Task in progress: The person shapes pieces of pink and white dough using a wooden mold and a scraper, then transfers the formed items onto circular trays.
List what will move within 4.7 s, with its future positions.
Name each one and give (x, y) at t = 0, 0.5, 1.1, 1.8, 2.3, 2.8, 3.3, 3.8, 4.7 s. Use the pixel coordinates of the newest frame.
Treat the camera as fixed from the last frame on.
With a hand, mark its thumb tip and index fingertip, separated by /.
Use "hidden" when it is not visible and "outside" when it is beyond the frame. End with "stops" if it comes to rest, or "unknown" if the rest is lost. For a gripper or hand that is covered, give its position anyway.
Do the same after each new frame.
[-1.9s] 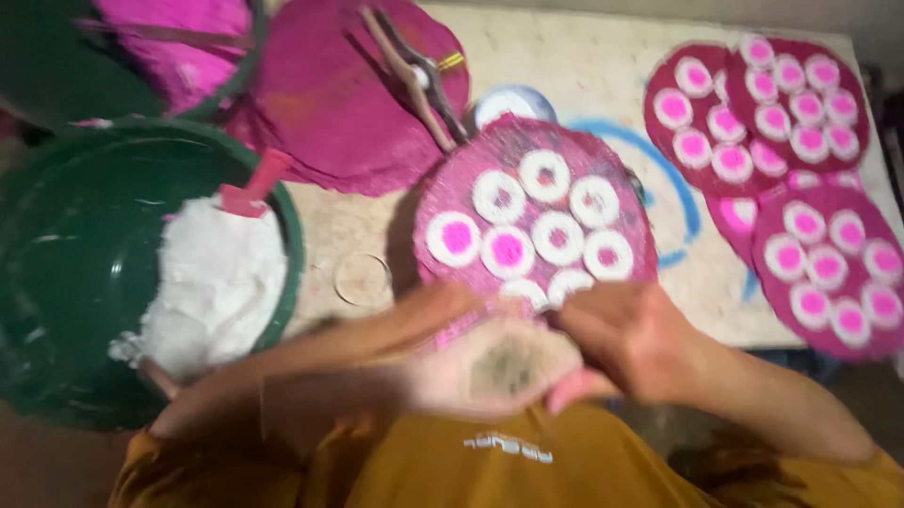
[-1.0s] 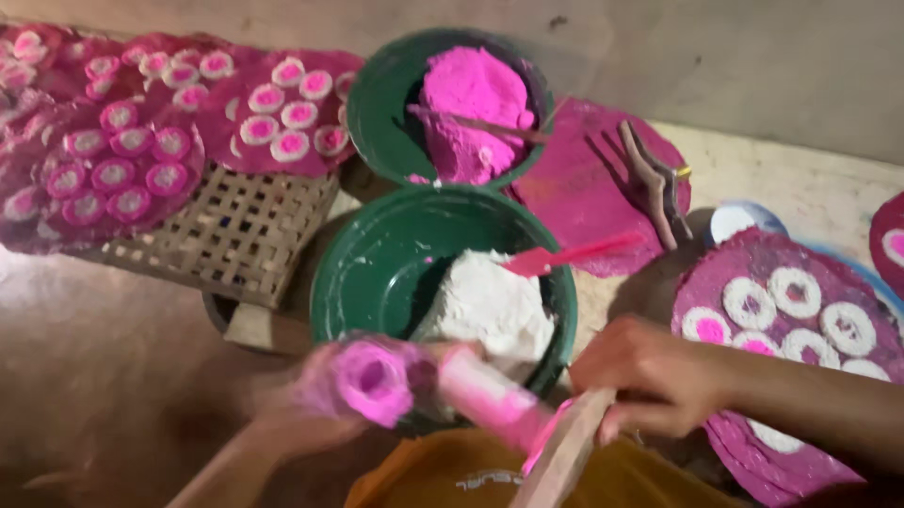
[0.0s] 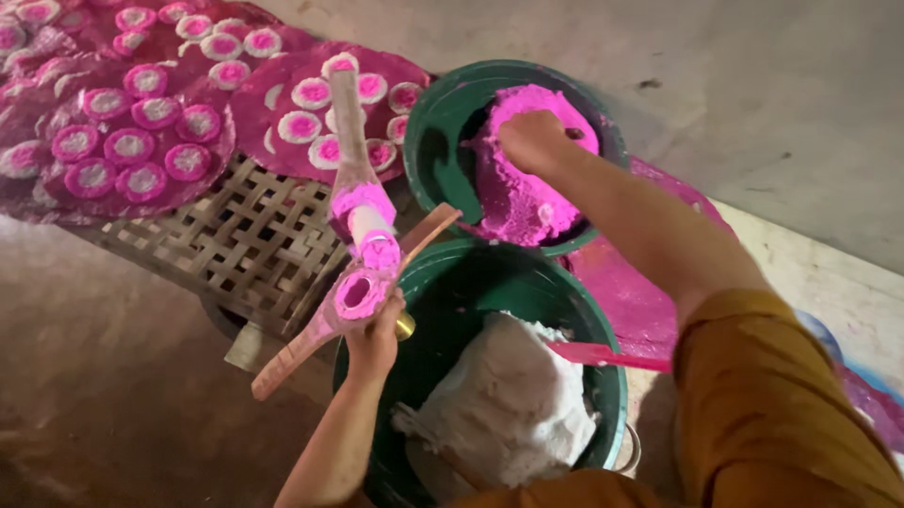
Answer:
wooden dough press stained pink: (363, 261) (366, 263) (356, 257) (470, 323) (428, 291) (440, 277) (467, 332) (435, 342) (465, 346)
long thin scraper with pink dough: (572, 134) (528, 143) (540, 218) (546, 320) (495, 304) (502, 306) (533, 366) (519, 394) (506, 400)
left hand: (397, 297)/(395, 288) (396, 295)/(390, 284) (389, 292)/(381, 276) (479, 351)/(468, 294) (445, 323)/(434, 291) (453, 312)/(425, 259) (471, 358)/(442, 299) (450, 361)/(454, 333) (464, 366)/(459, 324)
right hand: (519, 145)/(518, 143) (491, 156)/(492, 155) (545, 232)/(532, 225) (635, 370)/(582, 337) (591, 394)/(574, 346) (546, 378)/(533, 335) (574, 400)/(551, 374) (609, 457)/(579, 421) (541, 439)/(529, 409)

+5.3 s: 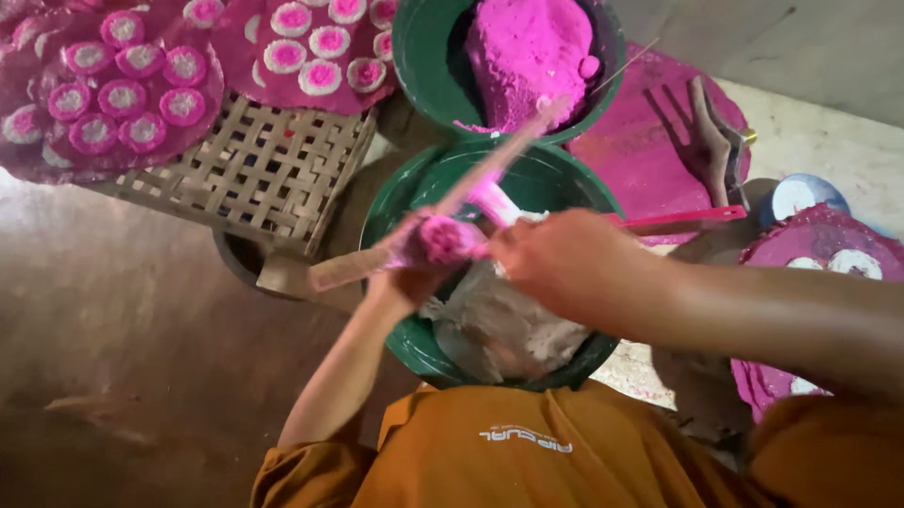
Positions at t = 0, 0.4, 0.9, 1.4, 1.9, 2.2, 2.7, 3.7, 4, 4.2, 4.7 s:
wooden dough press stained pink: (449, 223) (454, 213) (418, 171) (410, 154) (417, 160) (315, 141) (544, 244) outside outside outside outside
long thin scraper with pink dough: (487, 248) (476, 238) (460, 207) (467, 221) (486, 223) (568, 88) stops
round pink mesh tray with nine dough rings: (833, 268) (833, 268) (833, 268) (833, 268) (833, 268) (833, 268) (833, 268) (833, 268) outside (903, 320) outside
stack of round pink mesh trays: (805, 317) (805, 317) (805, 317) (805, 317) (805, 317) (805, 317) (805, 317) (805, 317) outside (860, 330) outside
left hand: (455, 248)/(442, 215) (464, 242)/(443, 188) (427, 203)/(402, 165) (423, 184)/(374, 133) (404, 181)/(386, 138) (351, 193)/(345, 169) (505, 305)/(512, 261) (739, 331)/(751, 267) (727, 348)/(691, 305) (693, 289)/(677, 257) (803, 197)/(792, 177)
right hand: (527, 263)/(503, 238) (514, 256)/(505, 232) (492, 244)/(476, 200) (496, 252)/(489, 220) (538, 233)/(509, 205) (575, 96)/(571, 69) (632, 226)/(621, 125) outside outside outside outside

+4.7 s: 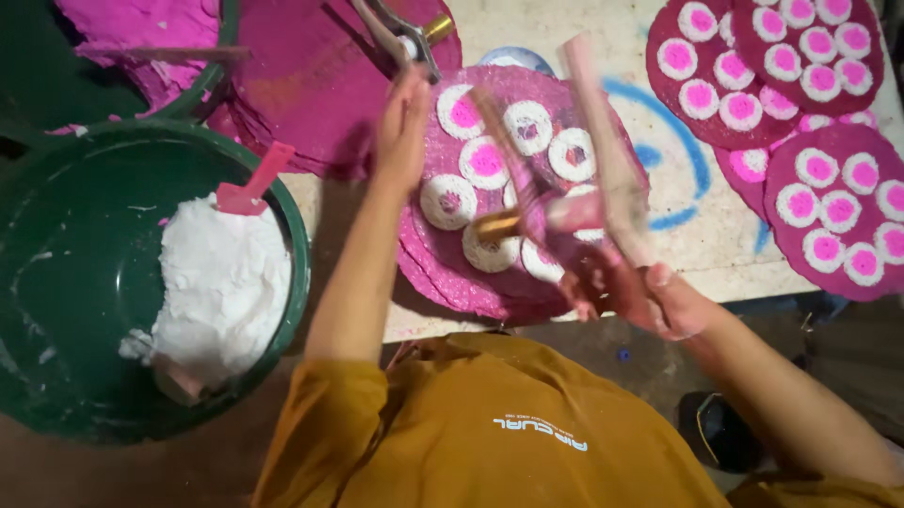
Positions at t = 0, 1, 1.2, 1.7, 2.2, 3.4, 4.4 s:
wooden dough press stained pink: (572, 209) (461, 145) (455, 156) (499, 174) (497, 187) (588, 185) (552, 146)
round pink mesh tray with nine dough rings: (516, 176) (496, 172) stops
stack of round pink mesh trays: (511, 198) (486, 191) stops
left hand: (415, 99)/(416, 76) (328, 83)/(360, 61) (321, 88)/(358, 73) (352, 101)/(390, 79) (374, 102)/(409, 99) (488, 78)/(520, 95) (455, 30)/(480, 42)
right hand: (660, 267)/(567, 252) (533, 168)/(522, 190) (527, 174)/(516, 202) (585, 206)/(562, 241) (566, 212)/(553, 256) (640, 226)/(620, 262) (607, 175)/(583, 221)

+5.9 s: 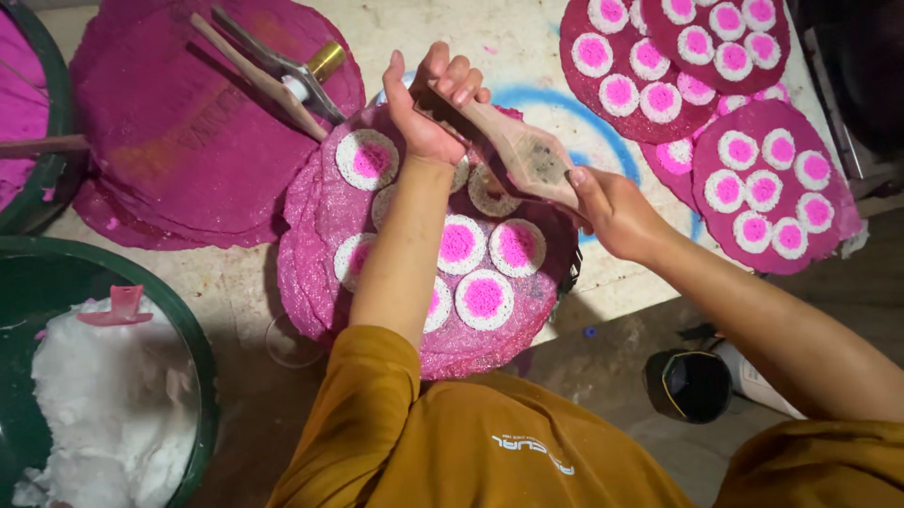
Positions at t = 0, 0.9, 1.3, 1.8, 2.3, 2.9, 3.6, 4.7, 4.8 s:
wooden dough press stained pink: (525, 158) (473, 122) (457, 109) (243, 140) (228, 189) stops
round pink mesh tray with nine dough rings: (438, 233) (438, 233) (438, 233) (438, 233) (425, 271) (463, 240) (495, 240) (547, 243) (596, 234)
left hand: (399, 58)/(435, 81) (335, 26)/(369, 46) (287, 12)/(339, 6) (220, 372)/(234, 335) (295, 362)/(304, 343) (336, 275)/(327, 250) (363, 207)/(353, 203) (400, 234)/(398, 214) (445, 206)/(445, 184)
right hand: (578, 169)/(569, 202) (518, 131)/(518, 158) (502, 114)/(505, 147) (251, 168)/(251, 201) (322, 208)/(322, 188) (569, 190)/(577, 179) (560, 184)/(566, 174) (597, 151)/(602, 147) (656, 151)/(660, 148)

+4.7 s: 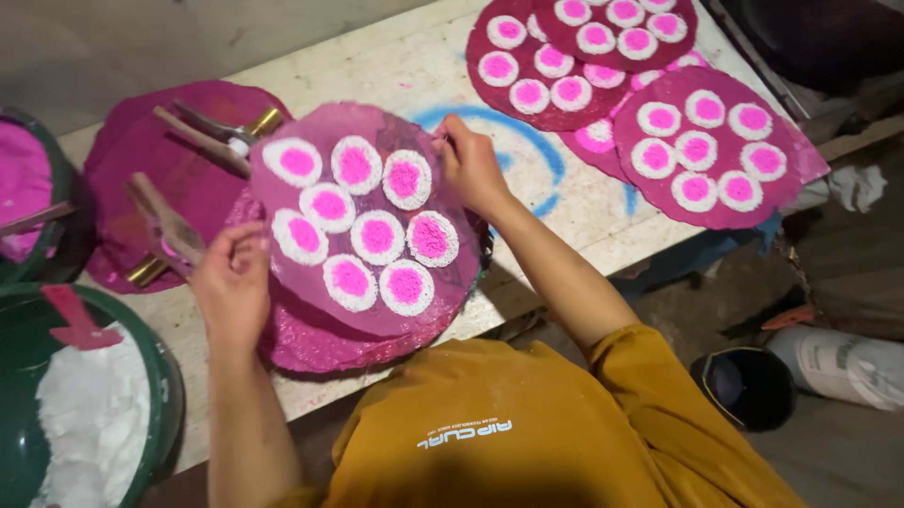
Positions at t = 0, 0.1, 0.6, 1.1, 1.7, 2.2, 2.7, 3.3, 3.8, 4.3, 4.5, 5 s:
wooden dough press with white plunger: (226, 144) (226, 144) (226, 144) (226, 144) (226, 144) (244, 147) (293, 145) (285, 301) (260, 299) (254, 292) (278, 303) (430, 224)
round pink mesh tray with nine dough rings: (364, 223) (386, 203) (595, 186) (574, 183) (463, 235) stops
stack of round pink mesh trays: (346, 303) (346, 303) (346, 303) (348, 250) (354, 253) (380, 257) stops
thin white ring mold: hidden hidden hidden hidden (221, 401) (197, 380) (265, 331) (255, 335) (246, 339) (246, 339) (246, 339) (294, 306)
left hand: (264, 247)/(262, 230) (286, 212)/(284, 194) (514, 142)/(510, 132) (463, 181)/(459, 159) (246, 397)/(228, 377) (193, 420)/(193, 413) (243, 373)/(249, 361) (103, 294)/(154, 281) (116, 313)/(159, 307) (89, 300)/(139, 302) (123, 305)/(162, 304) (311, 330)/(235, 276)
right hand: (439, 141)/(444, 136) (483, 127)/(485, 123) (711, 154)/(711, 157) (632, 168)/(636, 159) (236, 196)/(236, 182) (252, 174)/(274, 152) (243, 103)/(257, 136) (324, 277)/(360, 318) (281, 294)/(343, 305) (274, 296)/(304, 287) (310, 293)/(348, 299) (478, 255)/(455, 284)

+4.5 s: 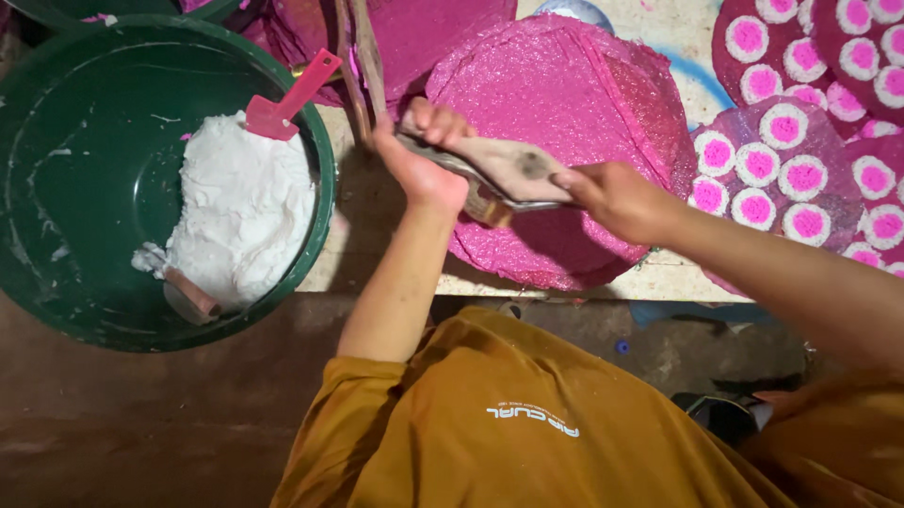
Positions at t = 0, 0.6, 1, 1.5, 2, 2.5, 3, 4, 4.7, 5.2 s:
wooden dough press with white plunger: (508, 172) (760, 163) (575, 222) (384, 448) (157, 273) outside (22, 281) (103, 270) (165, 241) (127, 256)
thin white ring mold: (487, 202) (499, 182) (493, 148) (493, 148) (493, 148) (493, 148) (493, 148) (493, 148) hidden hidden
wooden-handled scraper with white dough: (184, 285) (184, 285) (184, 285) (184, 285) (184, 285) (184, 285) (142, 279) (152, 240) (132, 261) (45, 254)
left hand: (375, 101)/(419, 120) (518, 214)/(477, 124) (550, 311)/(574, 213) (340, 433)/(381, 388) outside/(64, 329) (19, 320)/outside (41, 316)/(14, 314) (78, 294)/outside (143, 282)/(74, 235) (104, 284)/outside
right hand: (561, 177)/(571, 201) (814, 219)/(713, 234) (623, 293)/(637, 269) (418, 499)/(443, 420) (244, 148)/(220, 145) (119, 191)/(99, 179) (151, 265)/(161, 264) (163, 246)/(155, 247) (196, 266)/(161, 249) (136, 239)/(73, 223)

